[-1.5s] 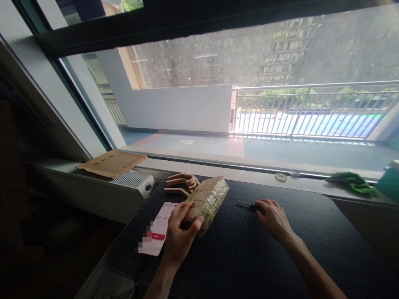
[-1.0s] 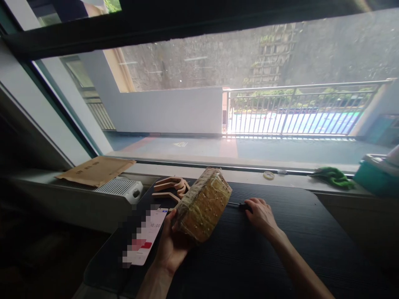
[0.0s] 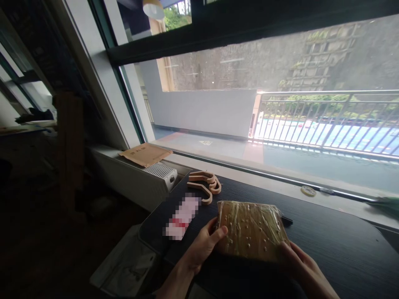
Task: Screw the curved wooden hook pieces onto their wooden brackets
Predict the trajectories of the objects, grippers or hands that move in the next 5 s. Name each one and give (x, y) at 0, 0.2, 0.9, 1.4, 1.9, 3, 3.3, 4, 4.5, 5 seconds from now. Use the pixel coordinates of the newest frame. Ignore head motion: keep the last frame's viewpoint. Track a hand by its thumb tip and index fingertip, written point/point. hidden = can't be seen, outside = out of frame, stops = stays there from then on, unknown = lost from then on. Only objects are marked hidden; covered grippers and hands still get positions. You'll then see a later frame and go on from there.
tape-wrapped wooden block: (251, 232) (259, 238) (254, 241) (254, 240) (261, 248) (251, 246) stops
curved wooden hook: (203, 189) (203, 189) (203, 189) (203, 189) (203, 189) (219, 197) (223, 199) (222, 197) stops
left hand: (225, 226)/(228, 216) (232, 226)/(233, 214) (237, 223)/(236, 216) (263, 247)/(258, 216) (245, 240)/(246, 227) (214, 199)/(218, 190) (219, 199)/(222, 194) (217, 195)/(219, 198) (220, 191)/(220, 195) (216, 191)/(216, 193)
right hand: (285, 240)/(277, 236) (295, 257)/(284, 246) (300, 269)/(296, 252) (274, 241)/(275, 222) (272, 227)/(268, 214) (225, 196)/(232, 200) (228, 200)/(233, 200) (228, 197)/(223, 196) unknown

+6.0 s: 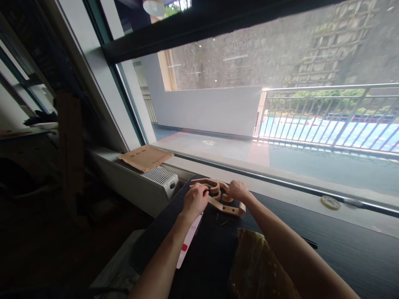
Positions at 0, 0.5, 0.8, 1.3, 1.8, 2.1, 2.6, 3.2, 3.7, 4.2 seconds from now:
curved wooden hook: (223, 196) (245, 199) (250, 199) (246, 194) (241, 192) (238, 189) (237, 189) (236, 189) (232, 190) (231, 188)
curved wooden hook: (198, 186) (203, 187) (201, 186) (201, 186) (201, 186) (201, 186) (201, 186) (201, 186) (201, 186) (206, 187)
left hand: (207, 192)/(209, 190) (227, 194)/(233, 188) (230, 197)/(231, 199) (231, 196)/(230, 196) (232, 194)/(228, 195) (231, 195)/(226, 195) (229, 195)/(225, 195) (230, 194)/(229, 191) (230, 188)/(226, 191) (206, 182)/(205, 178)
right hand: (225, 191)/(227, 188) (235, 197)/(233, 197) (239, 192)/(239, 189) (235, 195)/(234, 189) (236, 194)/(233, 195) (233, 192)/(232, 195) (228, 194)/(227, 189) (228, 195)/(227, 189) (236, 195)/(234, 198) (231, 190)/(228, 192)

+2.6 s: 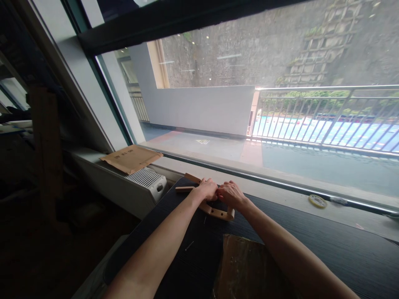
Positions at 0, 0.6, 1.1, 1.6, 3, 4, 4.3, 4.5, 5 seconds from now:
curved wooden hook: (188, 189) (188, 189) (188, 189) (194, 190) (193, 191) (191, 194) (188, 194) (187, 194) (195, 193)
left hand: (218, 198)/(214, 198) (219, 197)/(218, 193) (218, 190)/(215, 194) (194, 185)/(193, 180) (187, 189)/(184, 195) (190, 193)/(189, 190) (191, 194)/(191, 192) unknown
right hand: (217, 197)/(216, 191) (216, 197)/(216, 192) (225, 198)/(222, 201) (220, 193)/(216, 195) (199, 187)/(199, 182) (190, 194)/(188, 188) (187, 197)/(186, 192) (186, 198)/(186, 192) (212, 202)/(211, 204)

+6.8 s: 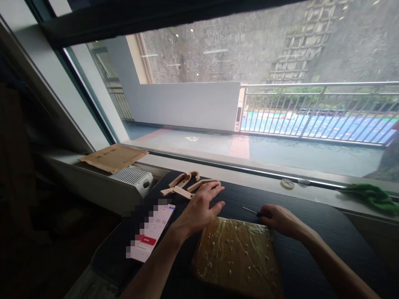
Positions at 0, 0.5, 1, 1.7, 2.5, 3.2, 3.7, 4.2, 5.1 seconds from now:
tape-wrapped wooden block: (237, 255) (244, 256) (268, 278) (264, 269) (241, 246) (241, 246) (251, 243) (250, 244) (240, 245)
black-handled screwdriver: (261, 214) (289, 247) (338, 271) (323, 237) (308, 237) (265, 216) (297, 195) (269, 199) outside
left hand: (222, 204)/(226, 190) (223, 238)/(211, 218) (240, 287)/(225, 231) (196, 232)/(221, 212) (237, 258)/(222, 209) (246, 259)/(234, 216) (245, 250)/(235, 211) (246, 250)/(238, 213) (214, 223)/(219, 219)
right hand: (265, 219)/(263, 219) (289, 274)/(281, 246) (329, 273)/(304, 262) (308, 235)/(301, 236) (299, 211)/(285, 209) (253, 185)/(253, 214) (276, 164)/(286, 198) (255, 163)/(267, 194) (278, 259)/(271, 238)

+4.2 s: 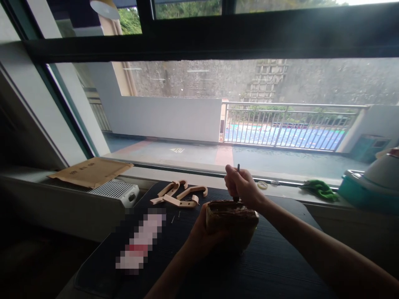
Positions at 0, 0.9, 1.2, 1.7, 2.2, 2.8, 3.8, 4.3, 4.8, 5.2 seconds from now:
tape-wrapped wooden block: (231, 226) (225, 233) (225, 250) (219, 265) (231, 254) (233, 262) (226, 255) (221, 250) stops
black-handled screwdriver: (237, 184) (270, 277) (270, 266) hidden hidden hidden hidden hidden hidden hidden
curved wooden hook: (183, 203) (183, 203) (183, 203) (183, 203) (183, 203) (183, 203) (183, 203) (177, 205) (180, 206) (177, 196)
left hand: (227, 231)/(221, 205) (203, 219)/(207, 216) (198, 245)/(200, 232) (189, 255)/(192, 236) (200, 258)/(191, 235) (202, 255)/(201, 241) (211, 228)/(211, 218) (199, 199)/(195, 194) (198, 196)/(194, 197) (194, 194)/(194, 200)
right hand: (228, 163)/(237, 184) (252, 236)/(249, 226) (258, 243)/(254, 228) outside/(253, 283) (262, 235)/(261, 224) (252, 238)/(250, 229) (239, 239)/(237, 232) stops

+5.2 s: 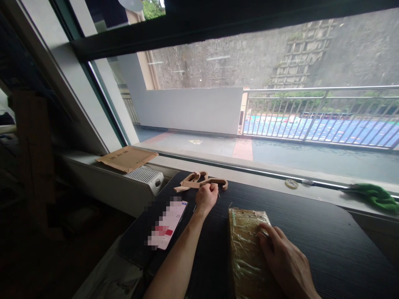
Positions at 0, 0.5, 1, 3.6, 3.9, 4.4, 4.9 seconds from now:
tape-wrapped wooden block: (252, 251) (252, 251) (252, 251) (249, 250) (250, 250) (253, 236) (253, 236)
black-handled screwdriver: hidden (303, 234) hidden (327, 246) (338, 249) hidden hidden
curved wooden hook: (199, 186) (256, 224) (262, 258) (280, 236) (289, 232) (263, 246) (251, 231)
left hand: (216, 185)/(215, 191) (243, 263)/(256, 267) (233, 264)/(245, 273) (231, 246)/(225, 221) (229, 242)/(225, 220) (230, 242)/(235, 225) (227, 225)/(233, 214)
right hand: (264, 236)/(259, 228) (283, 230)/(277, 222) (277, 235)/(273, 220) (298, 229)/(301, 234) (307, 230)/(310, 234) (276, 243)/(277, 248) (273, 230)/(271, 234)

